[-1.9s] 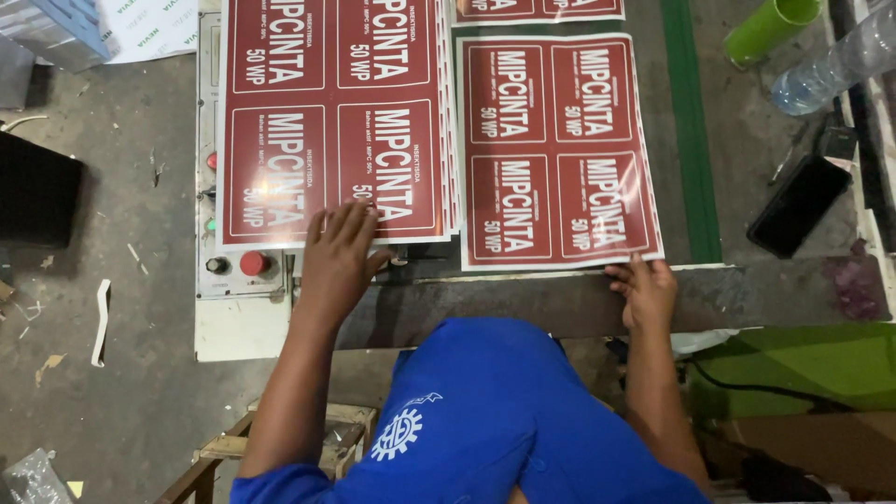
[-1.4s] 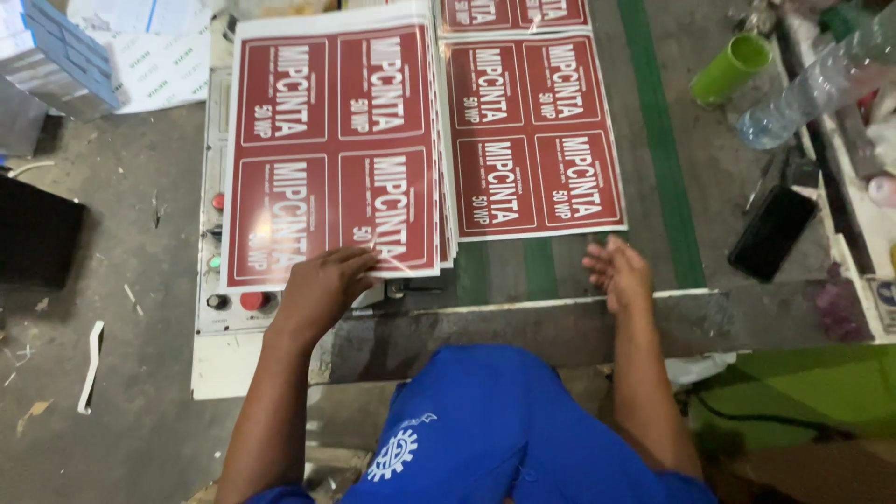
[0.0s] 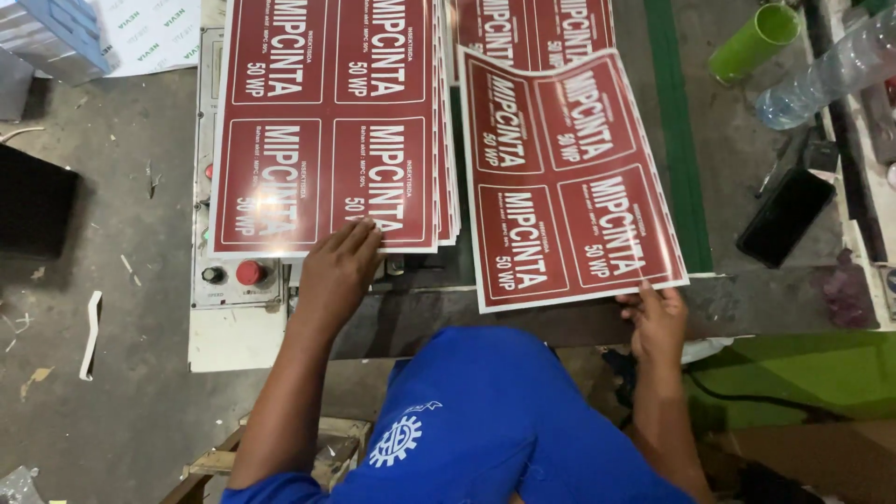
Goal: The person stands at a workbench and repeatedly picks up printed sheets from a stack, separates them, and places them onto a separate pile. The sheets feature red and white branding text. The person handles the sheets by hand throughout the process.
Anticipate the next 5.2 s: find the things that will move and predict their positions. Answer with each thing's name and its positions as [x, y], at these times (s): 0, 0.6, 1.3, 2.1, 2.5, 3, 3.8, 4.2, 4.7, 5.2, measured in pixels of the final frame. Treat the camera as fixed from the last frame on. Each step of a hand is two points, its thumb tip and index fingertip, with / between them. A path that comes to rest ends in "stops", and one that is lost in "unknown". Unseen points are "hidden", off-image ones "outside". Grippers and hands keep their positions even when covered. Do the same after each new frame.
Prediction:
red and white printed sheet: [557, 178] [545, 149] [535, 19] [535, 19] [535, 19] [535, 19] hidden hidden hidden hidden
red and white printed sheet: [328, 111] [333, 115] [370, 135] [548, 171] [554, 192] [541, 130] [525, 21] stops
red and white printed sheet: hidden hidden [290, 5] [290, 5] [337, 119] [329, 114] [376, 160] [513, 152] [560, 195] [547, 152]
red and white printed sheet: hidden hidden hidden hidden hidden hidden [279, 27] [279, 27] [333, 113] [340, 115]
left hand: [380, 252]/[375, 228] [374, 240]/[368, 227] [453, 259]/[452, 237] [383, 252]/[375, 221] [366, 234]/[360, 226] [352, 234]/[351, 223] [470, 269]/[461, 240] [403, 274]/[386, 233] [362, 237]/[359, 222] [369, 233]/[363, 218]
right hand: [643, 281]/[642, 270] [613, 244]/[610, 239] [496, 259]/[484, 241] [641, 274]/[638, 268] [643, 294]/[637, 289] [618, 227]/[614, 228] [519, 240]/[513, 230] [621, 257]/[619, 253] [646, 297]/[642, 289] [621, 247]/[617, 247]

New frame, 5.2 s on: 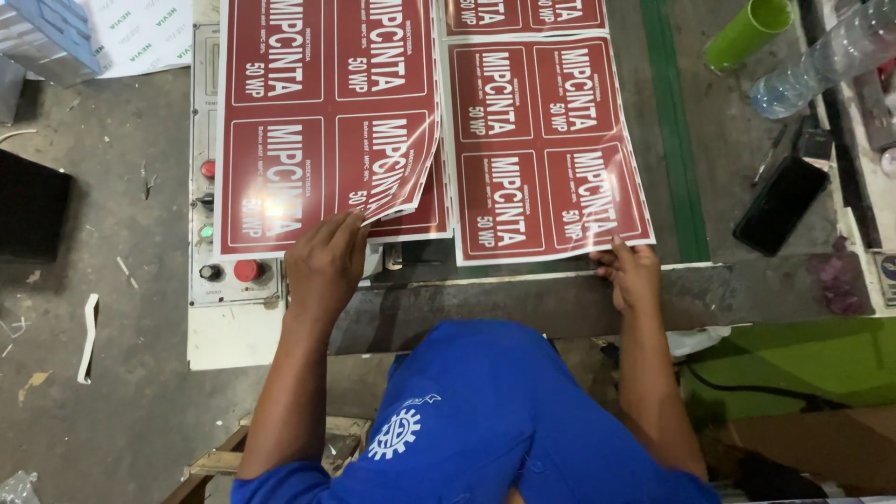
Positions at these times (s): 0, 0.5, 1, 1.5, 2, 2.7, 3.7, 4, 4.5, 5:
red and white printed sheet: [539, 144] [540, 77] [540, 77] [540, 77] [540, 77] hidden hidden hidden hidden hidden
red and white printed sheet: [330, 109] [371, 134] [444, 146] [546, 173] [543, 184] [529, 28] [529, 28] [529, 28] [529, 28] hidden
red and white printed sheet: hidden [246, 162] [246, 162] [246, 162] [336, 118] [342, 114] [540, 161] [559, 180] [545, 167] [537, 93]
red and white printed sheet: hidden hidden hidden hidden hidden hidden [333, 103] [330, 106] [340, 108] [354, 120]
left hand: [363, 228]/[357, 213] [451, 251]/[447, 233] [410, 237]/[399, 219] [368, 250]/[358, 227] [358, 237]/[351, 227] [383, 238]/[385, 222] [377, 254]/[360, 220] [353, 238]/[350, 222] [359, 224]/[354, 214] [396, 238]/[393, 226]
right hand: [617, 239]/[614, 238] [523, 253]/[514, 236] [566, 246]/[560, 241] [640, 277]/[636, 272] [627, 287]/[621, 282] [573, 258]/[568, 246] [627, 267]/[623, 260] [638, 285]/[632, 283] [612, 272]/[608, 271] [577, 260]/[573, 248]

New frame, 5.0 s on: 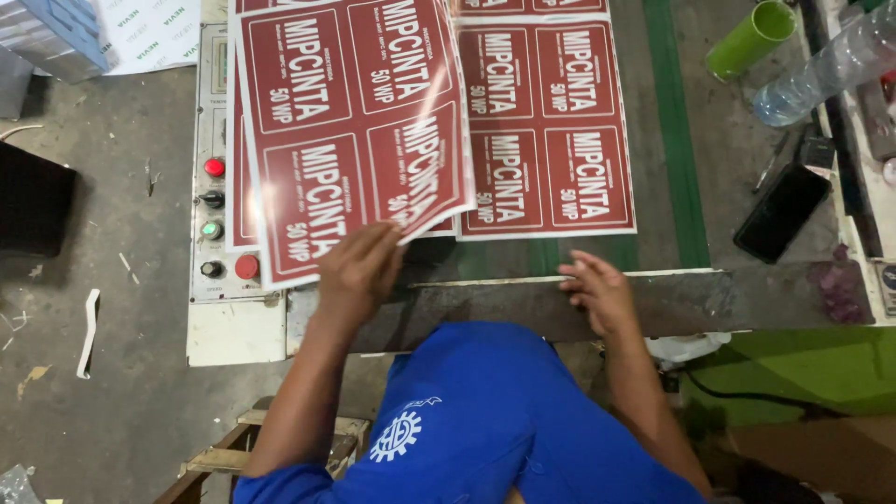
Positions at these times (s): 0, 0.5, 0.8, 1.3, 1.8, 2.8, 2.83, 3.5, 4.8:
red and white printed sheet: [360, 123] [413, 150] [493, 159] [562, 191] [551, 179] [536, 70] [536, 70] [536, 70] hidden
red and white printed sheet: hidden [263, 140] [263, 140] [341, 107] [353, 118] [391, 164] [395, 162] [566, 177] [496, 20]
red and white printed sheet: hidden hidden hidden hidden hidden [287, 39] [287, 39] [347, 111] [373, 132]
left hand: [399, 241]/[396, 229] [468, 273]/[458, 246] [387, 235]/[371, 205] [356, 232]/[354, 219] [369, 239]/[363, 228] [482, 282]/[478, 254] [481, 283]/[474, 254] [355, 239]/[353, 223] [397, 240]/[400, 225]
right hand: [580, 266]/[575, 253] [536, 247]/[528, 242] [603, 265]/[598, 262] [644, 295]/[638, 290] [623, 284]/[621, 281] [516, 254]/[507, 244] [521, 252]/[512, 245] [649, 283]/[646, 273] [555, 262]/[548, 250]

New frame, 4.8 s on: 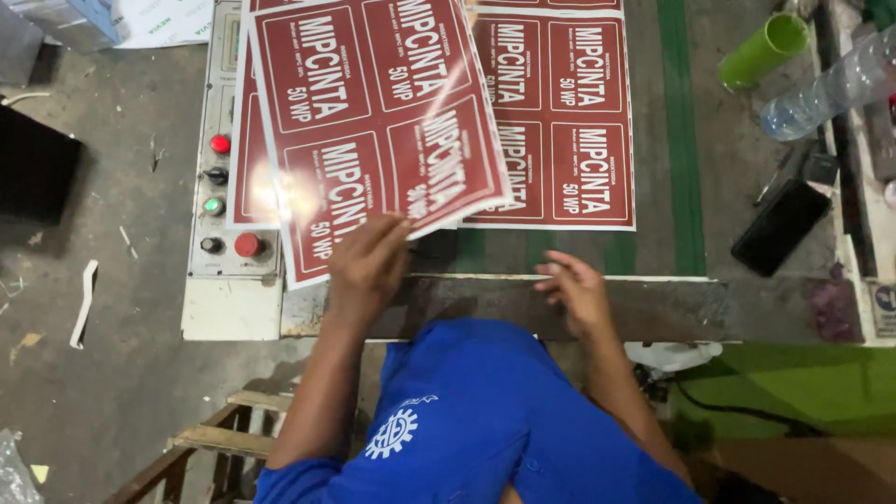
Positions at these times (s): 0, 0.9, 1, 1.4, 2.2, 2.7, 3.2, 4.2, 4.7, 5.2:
red and white printed sheet: [379, 123] [467, 181] [491, 192] [516, 199] [534, 111] [534, 111] [534, 111] [534, 111] hidden hidden
red and white printed sheet: [248, 161] [248, 161] [248, 161] [251, 97] [304, 104] [369, 136] [472, 145] [536, 166] [526, 100] [526, 100]
red and white printed sheet: hidden hidden hidden hidden [391, 184] [391, 184] [391, 184] [332, 99] [362, 119] [414, 141]
left hand: [398, 234]/[401, 219] [389, 236]/[369, 202] [386, 241]/[365, 202] [350, 226]/[349, 214] [305, 210]/[307, 199] [446, 251]/[452, 232] [386, 252]/[369, 208] [317, 196]/[312, 189] [420, 246]/[425, 226] [427, 247]/[420, 232]
right hand: [555, 266]/[549, 253] [587, 271]/[590, 261] [601, 279]/[604, 270] [621, 306]/[621, 298] [599, 248]/[595, 244] [494, 251]/[487, 234] [581, 254]/[581, 245] [605, 260]/[605, 259] [547, 261]/[544, 248] [541, 247]/[537, 238]

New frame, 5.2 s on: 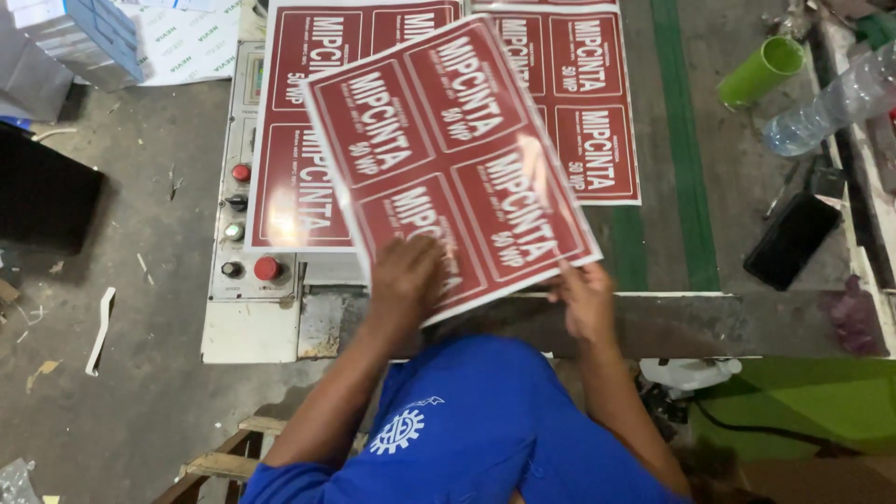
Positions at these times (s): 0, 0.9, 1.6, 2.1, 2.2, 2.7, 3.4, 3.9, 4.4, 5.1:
red and white printed sheet: [442, 164] [565, 211] [555, 167] [553, 50] [553, 50] [553, 50] [553, 50] [553, 50] [553, 50] hidden
red and white printed sheet: [291, 140] [389, 112] [384, 130] [431, 153] [432, 156] [536, 186] [566, 215] [558, 175] [544, 46] [544, 46]
red and white printed sheet: hidden [434, 219] [434, 219] [434, 219] [434, 219] [434, 219] [366, 125] [371, 132] [413, 173] [549, 199]
left hand: [451, 265]/[444, 250] [367, 226]/[362, 220] [378, 233]/[375, 226] [486, 284]/[485, 265] [493, 288]/[489, 264] [395, 256]/[386, 235] [380, 234]/[374, 230] [386, 234]/[383, 225] [497, 285]/[493, 265] [395, 254]/[386, 229]
right hand: [559, 263]/[554, 255] [649, 324]/[647, 314] [637, 276]/[634, 273] [519, 278]/[508, 270] [523, 265]/[514, 259] [624, 295]/[620, 291] [636, 324]/[631, 319] [625, 277]/[619, 277] [532, 284]/[521, 271] [643, 309]/[641, 301]

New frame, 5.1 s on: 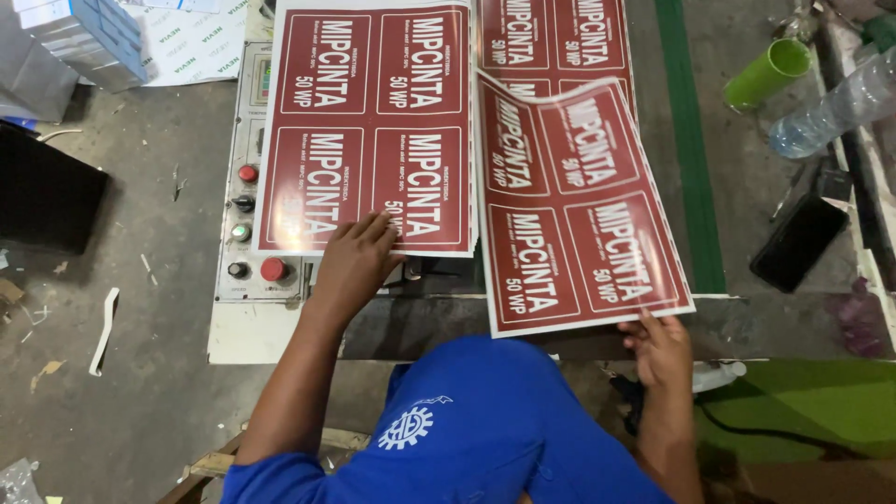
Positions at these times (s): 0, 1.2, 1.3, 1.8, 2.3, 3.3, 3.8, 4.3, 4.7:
red and white printed sheet: [556, 200] [566, 167] [561, 44] [561, 44] [561, 44] [561, 44] [561, 44] hidden hidden
red and white printed sheet: [370, 120] [377, 129] [370, 134] [423, 166] [552, 197] [577, 198] [566, 135] stops
red and white printed sheet: hidden [443, 224] [443, 224] [443, 224] [443, 224] [378, 132] [379, 151] [445, 176] [559, 190]
left hand: [400, 253]/[391, 228] [375, 227]/[371, 220] [379, 237]/[378, 227] [504, 288]/[497, 261] [394, 248]/[387, 224] [395, 227]/[390, 226] [423, 249]/[423, 238] [472, 270]/[469, 248] [393, 252]/[384, 232]
right hand: [645, 310]/[643, 302] [632, 278]/[628, 275] [636, 279]/[630, 273] [542, 270]/[533, 257] [641, 308]/[639, 297] [632, 307]/[628, 301] [611, 286]/[607, 276] [557, 273]/[549, 269] [638, 303]/[635, 294]

